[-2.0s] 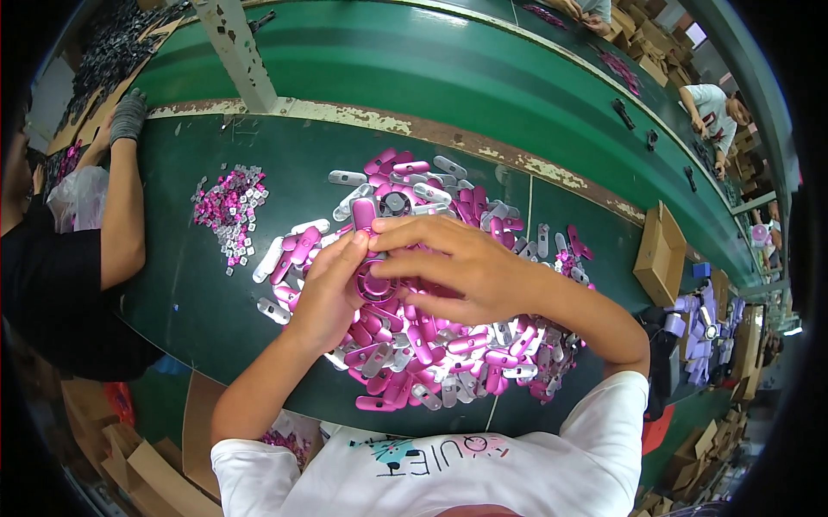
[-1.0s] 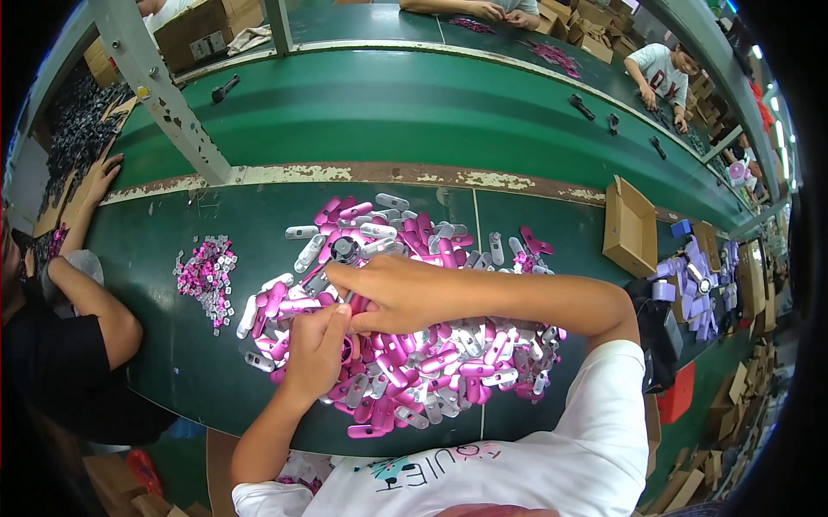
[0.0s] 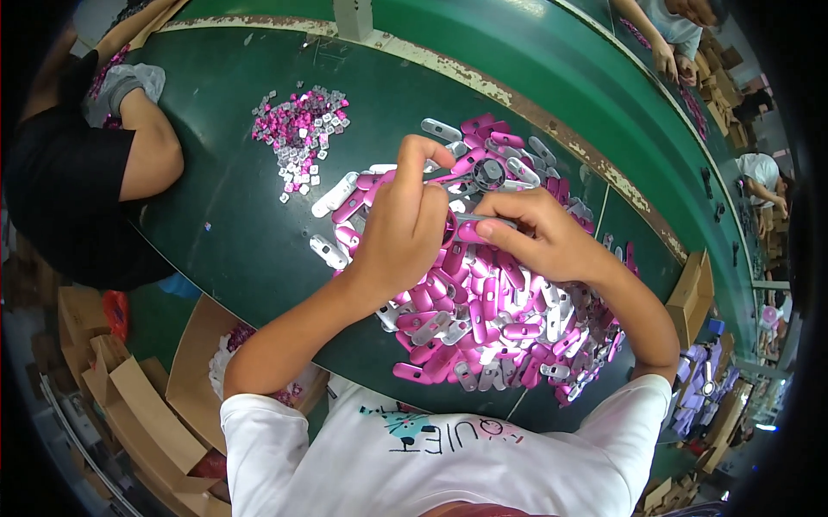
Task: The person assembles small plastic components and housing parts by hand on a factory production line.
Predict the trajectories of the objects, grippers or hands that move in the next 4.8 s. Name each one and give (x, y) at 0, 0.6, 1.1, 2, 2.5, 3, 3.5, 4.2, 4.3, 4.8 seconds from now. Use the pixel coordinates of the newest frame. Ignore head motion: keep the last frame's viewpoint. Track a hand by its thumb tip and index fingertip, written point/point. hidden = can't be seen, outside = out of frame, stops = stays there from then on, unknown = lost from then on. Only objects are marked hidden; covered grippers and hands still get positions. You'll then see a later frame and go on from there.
pink and gray mini fan: (463, 227) (462, 244) (579, 74) hidden hidden hidden hidden hidden hidden hidden
small square button: hidden hidden hidden hidden (356, 113) (485, 163) (493, 179) (485, 176) (492, 171) hidden
left hand: (427, 188)/(445, 167) (436, 200)/(453, 174) (458, 178)/(443, 128) (454, 192)/(440, 181) (425, 174)/(420, 153) (438, 164)/(439, 146) (472, 184)/(471, 174) (477, 189)/(479, 176) (481, 187)/(484, 173) (477, 178)/(476, 175)
right hand: (478, 233)/(487, 238) (460, 260)/(472, 247) (589, 88)/(592, 83) (361, 123)/(351, 113) (365, 110)/(373, 102) (491, 163)/(486, 154) (492, 189)/(492, 169) (490, 183)/(495, 171) (491, 181)/(499, 170) (506, 168)/(499, 154)

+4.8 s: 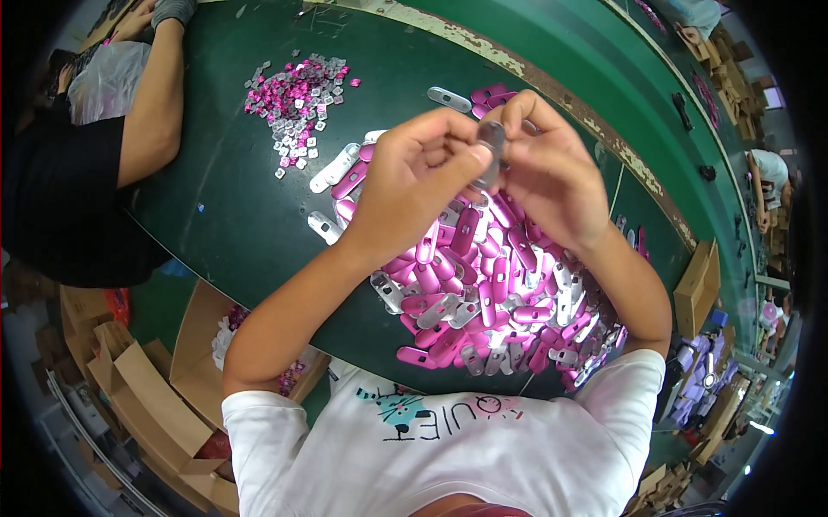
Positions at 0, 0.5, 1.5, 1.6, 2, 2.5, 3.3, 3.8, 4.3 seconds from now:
pink and gray mini fan body: hidden (486, 156) (504, 156) (502, 160) (505, 161) (503, 160) (480, 171) (462, 167) (479, 191)
pink oblong handle cover: (488, 154) (437, 120) hidden hidden hidden hidden hidden hidden (482, 152)
left hand: (487, 152)/(485, 148) (433, 112)/(440, 113) (477, 162)/(494, 177) (478, 163)/(494, 177) (485, 164)/(499, 178) (489, 169)/(499, 174) (466, 191)/(474, 171) (460, 169)/(447, 101) (478, 154)/(510, 178)
right hand: (519, 142)/(511, 126) (497, 179)/(510, 123) (508, 136)/(495, 104) (504, 140)/(491, 108) (509, 143)/(494, 107) (504, 145)/(491, 106) (491, 172)/(490, 146) (495, 184)/(521, 169) (515, 241)/(509, 214)

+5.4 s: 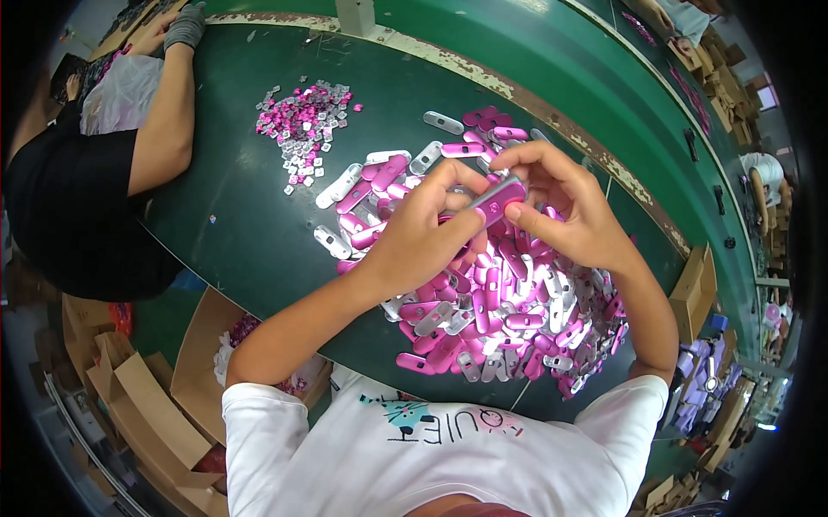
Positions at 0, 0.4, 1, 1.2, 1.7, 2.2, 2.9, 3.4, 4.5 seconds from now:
pink and gray mini fan body: (485, 209) (485, 225) (486, 189) (590, 53) hidden hidden hidden hidden hidden
pink oblong handle cover: (498, 206) (502, 228) (510, 189) hidden hidden hidden hidden hidden hidden
left hand: (481, 214)/(484, 198) (481, 241)/(479, 183) (486, 220)/(467, 127) (447, 162)/(452, 117) (464, 191)/(470, 161) (519, 293)/(539, 277) (533, 330)/(569, 318) (531, 316)/(564, 303) (606, 270)/(622, 262)
right hand: (513, 202)/(500, 160) (513, 226)/(511, 214) (518, 199)/(523, 192) (592, 64)/(598, 55) (621, 282)/(631, 239) (624, 292)/(632, 261) (602, 345)/(613, 333) (623, 335)/(627, 327) (585, 300)/(627, 277)

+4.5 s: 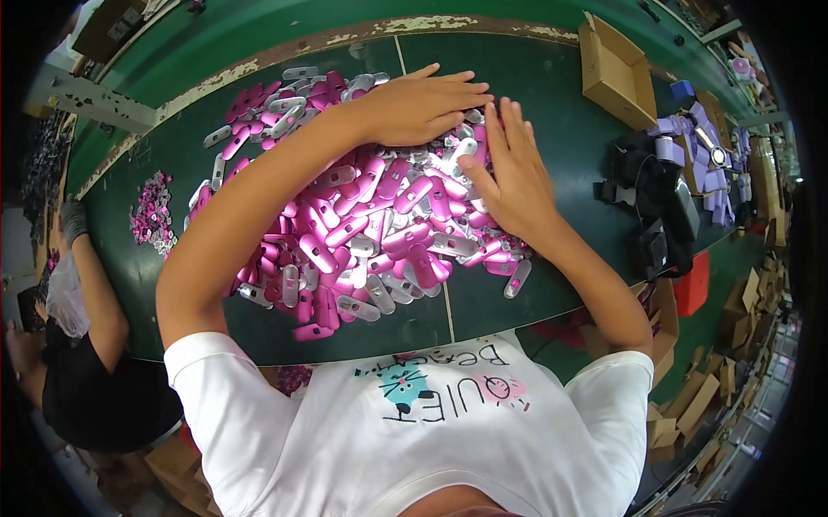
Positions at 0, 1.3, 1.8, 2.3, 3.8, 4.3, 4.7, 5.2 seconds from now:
pile of pink and silver covers: (369, 200) (333, 206) (333, 200) (348, 189) (298, 212) stops
left hand: (463, 118)/(483, 96) (347, 52)/(348, 59) (370, 54)/(380, 47) (352, 90)/(345, 85) (270, 136)/(262, 120) (276, 147)/(272, 132) (285, 159)/(275, 126) (280, 160)/(273, 130)
right hand: (455, 163)/(497, 106) (475, 87)/(443, 67) (463, 257)/(450, 168) (466, 165)/(461, 133) (525, 192)/(518, 182) (527, 191)/(524, 182) (416, 133)/(414, 116) (313, 148)/(303, 123)

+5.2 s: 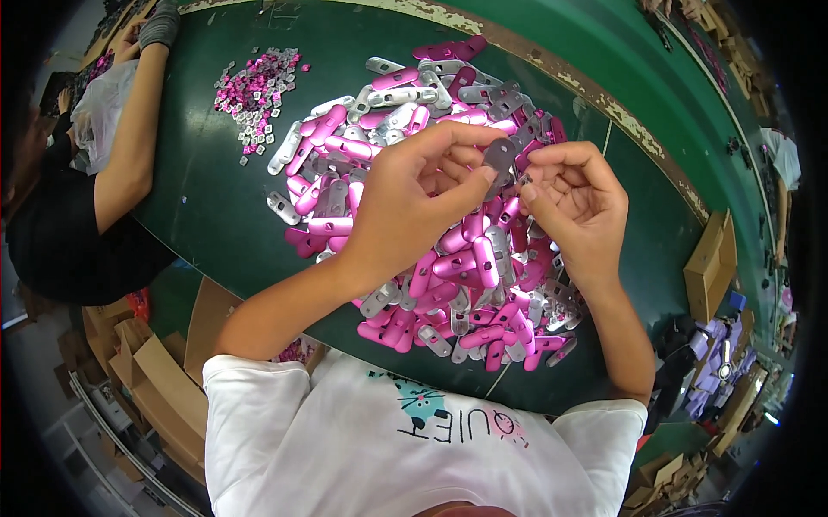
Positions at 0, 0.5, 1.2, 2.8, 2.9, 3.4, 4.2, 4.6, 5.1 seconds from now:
pink oblong handle cover: (497, 165) (507, 177) (513, 182) (491, 177) (486, 175) (501, 185) hidden hidden hidden
pink and gray mini fan body: hidden hidden hidden outside outside (597, 158) (537, 195) stops
left hand: (488, 174)/(500, 138) (487, 179)/(496, 159) (511, 192)/(516, 153) (487, 174)/(482, 153) (486, 172)/(481, 153) (491, 181)/(499, 162) (505, 213)/(517, 199) (512, 231)/(512, 215) (505, 221)/(501, 202)
right hand: (525, 190)/(534, 160) (525, 199)/(527, 175) (527, 194)/(530, 180) (527, 3)/outside (520, 2)/outside (593, 122)/(602, 90) (519, 181)/(546, 135) (523, 186)/(535, 124) (543, 201)/(534, 161)

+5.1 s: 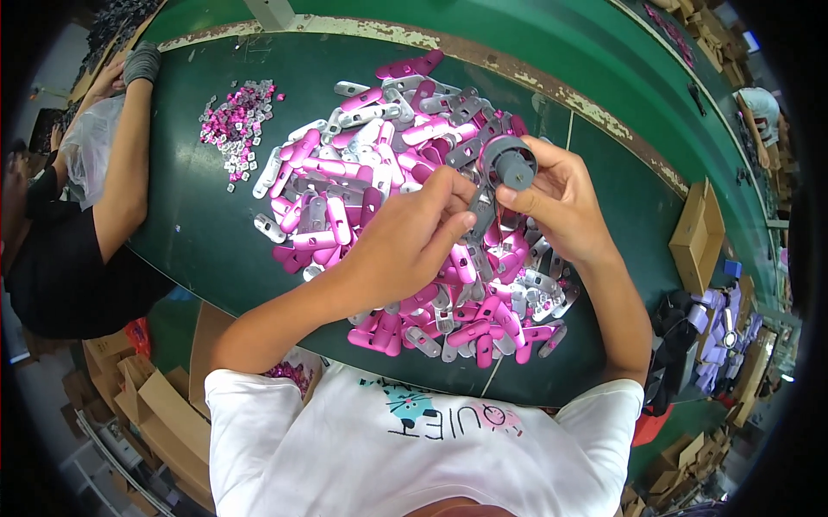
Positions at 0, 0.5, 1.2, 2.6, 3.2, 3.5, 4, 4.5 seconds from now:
pink oblong handle cover: hidden (464, 228) (475, 240) (466, 253) (490, 231) (467, 218) (451, 229) (561, 7)
pink and gray mini fan body: (493, 189) (454, 262) (455, 271) (448, 246) (463, 220) (444, 207) (426, 215) outside
left hand: (470, 221)/(464, 204) (461, 183)/(520, 216) (474, 218)/(500, 257) (437, 204)/(433, 202) (429, 174)/(456, 170) (425, 154)/(431, 179) (405, 166)/(410, 187) (399, 144)/(401, 111)
right hand: (501, 195)/(489, 160) (470, 284)/(456, 281) (453, 271)/(439, 199) (460, 264)/(468, 241) (475, 242)/(471, 236) (484, 229)/(460, 226) (472, 236)/(456, 235) (567, 14)/(556, 18)

